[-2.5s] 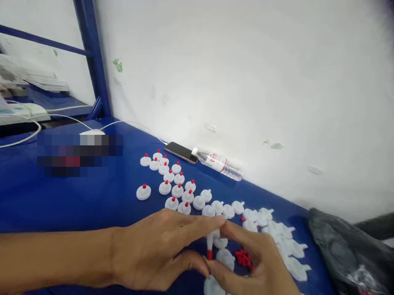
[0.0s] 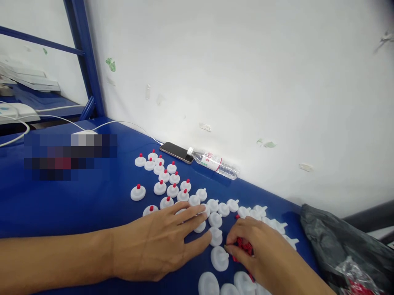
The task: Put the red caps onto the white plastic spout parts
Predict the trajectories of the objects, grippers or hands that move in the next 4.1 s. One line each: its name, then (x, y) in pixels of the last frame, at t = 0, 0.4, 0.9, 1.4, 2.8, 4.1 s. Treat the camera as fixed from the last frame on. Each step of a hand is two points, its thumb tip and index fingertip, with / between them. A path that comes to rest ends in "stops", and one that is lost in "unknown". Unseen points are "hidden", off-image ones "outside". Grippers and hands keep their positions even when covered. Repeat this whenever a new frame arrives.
white plastic spout part: (199, 225) (195, 234) (194, 234) (194, 240) (202, 225) (201, 228)
left hand: (182, 253)/(211, 238) (187, 250)/(213, 238) (196, 259)/(220, 225) (191, 258)/(218, 209) (193, 238)/(224, 226) (201, 265)/(210, 215)
right hand: (232, 244)/(231, 251) (233, 245)/(233, 253) (229, 222)/(222, 216) (205, 233)/(199, 236) (202, 254)/(201, 214) (201, 260)/(196, 219)

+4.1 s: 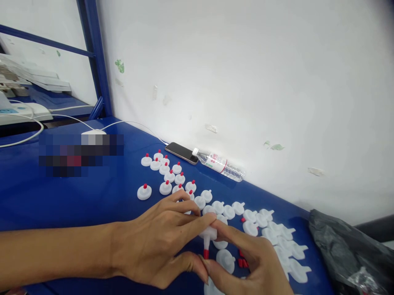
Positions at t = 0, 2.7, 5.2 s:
white plastic spout part: (209, 229) (137, 213) (137, 213)
small red cap: (206, 254) (137, 207) (137, 207)
right hand: (208, 262)/(203, 221) (257, 208)/(252, 208) (244, 218)/(239, 220)

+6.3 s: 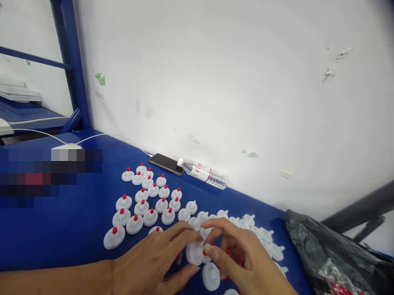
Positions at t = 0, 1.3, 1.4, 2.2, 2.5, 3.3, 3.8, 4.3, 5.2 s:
white plastic spout part: (195, 252) (191, 249) (191, 249) (194, 245) (190, 255) (171, 248) (161, 244) stops
white plastic spout part: (211, 276) (211, 276) (211, 276) (211, 276) (211, 276) (211, 276) (203, 279) (199, 272) (196, 272)
small red cap: (204, 252) hidden hidden hidden hidden hidden (162, 241) stops
left hand: (191, 267)/(206, 250) (207, 277)/(207, 254) (207, 276)/(207, 254) (203, 280)/(211, 236) (196, 270)/(202, 261) (176, 271)/(196, 280) outside (186, 292)/(205, 279) (183, 291)/(202, 288)
right hand: (204, 246)/(199, 230) (196, 268)/(188, 238) (196, 268)/(189, 237) (198, 262)/(190, 237) (196, 263)/(195, 230) (219, 258)/(217, 268) (231, 273)/(225, 277) (219, 249)/(222, 255) (210, 273)/(204, 264)

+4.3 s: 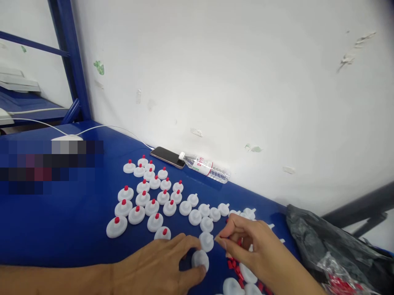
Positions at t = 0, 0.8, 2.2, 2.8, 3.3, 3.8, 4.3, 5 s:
small red cap: hidden (213, 253) (209, 249) (208, 259) (206, 269) hidden hidden hidden
left hand: (187, 279)/(206, 268) (184, 279)/(203, 276) (191, 265)/(213, 278) (184, 275)/(210, 289) (181, 279)/(212, 293) (177, 271)/(213, 282) (177, 258)/(214, 270) (197, 280)/(212, 278)
right hand: (220, 240)/(223, 246) (211, 263)/(205, 254) (203, 262)/(199, 253) (203, 285)/(219, 273) (204, 288)/(204, 264) (205, 272)/(201, 263) (205, 255)/(202, 253) (207, 281)/(191, 224)

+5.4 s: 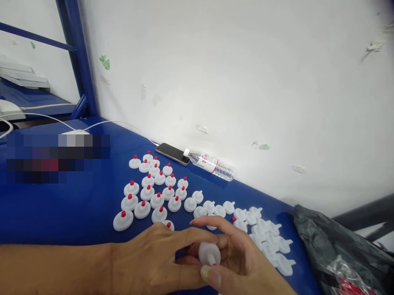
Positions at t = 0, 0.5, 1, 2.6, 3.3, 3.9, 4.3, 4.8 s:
white plastic spout part: (209, 254) (209, 256) (205, 256) (190, 267) (187, 241) hidden hidden hidden
white plastic spout part: (211, 237) (211, 237) (211, 237) (211, 237) (211, 237) (211, 237) (208, 252) (208, 251)
small red cap: hidden (214, 279) (204, 282) (198, 265) (184, 240) hidden hidden hidden
small red cap: hidden hidden hidden hidden hidden (220, 221) (214, 245) (214, 243)
left hand: (207, 281)/(218, 275) (192, 286)/(207, 230) outside/(221, 250) (184, 274)/(203, 261) (187, 259)/(205, 251) (200, 290)/(213, 274) (198, 291)/(207, 279) (194, 282)/(205, 276)
right hand: outside/(193, 226) outside/(197, 216) outside/(191, 225) (224, 216)/(225, 240) (237, 252)/(236, 256) (225, 228)/(218, 228) (214, 248)/(210, 249) (215, 246)/(211, 253)

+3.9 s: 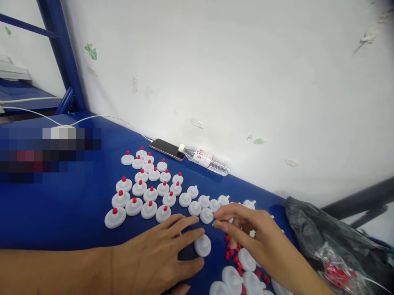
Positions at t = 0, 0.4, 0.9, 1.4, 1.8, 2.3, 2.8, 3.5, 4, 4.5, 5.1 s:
white plastic spout part: (203, 245) (202, 245) (202, 245) (202, 243) (205, 250) (204, 234) (210, 224) (212, 225) (209, 220) (191, 225) (195, 217)
small red cap: (214, 215) (207, 239) (208, 237) (208, 235) (209, 233) (214, 225) (216, 209) (219, 211) (223, 224) (192, 242) (196, 237)
left hand: (193, 283)/(207, 267) (191, 283)/(201, 272) (188, 275)/(199, 269) (188, 275)/(200, 270) (186, 272)/(196, 266) (185, 266)/(209, 239) (177, 257)/(208, 230) (176, 254)/(210, 227) (174, 244)/(201, 213) (188, 256)/(198, 195) (195, 248)/(203, 205)
right hand: (218, 222)/(212, 222) (207, 241)/(204, 243) (208, 240)/(205, 247) (208, 237)/(205, 240) (210, 227)/(214, 251) (212, 219)/(205, 231) (214, 213)/(206, 232) (216, 208)/(208, 218) (224, 215)/(212, 202) (190, 249)/(196, 202) (197, 238)/(201, 205)

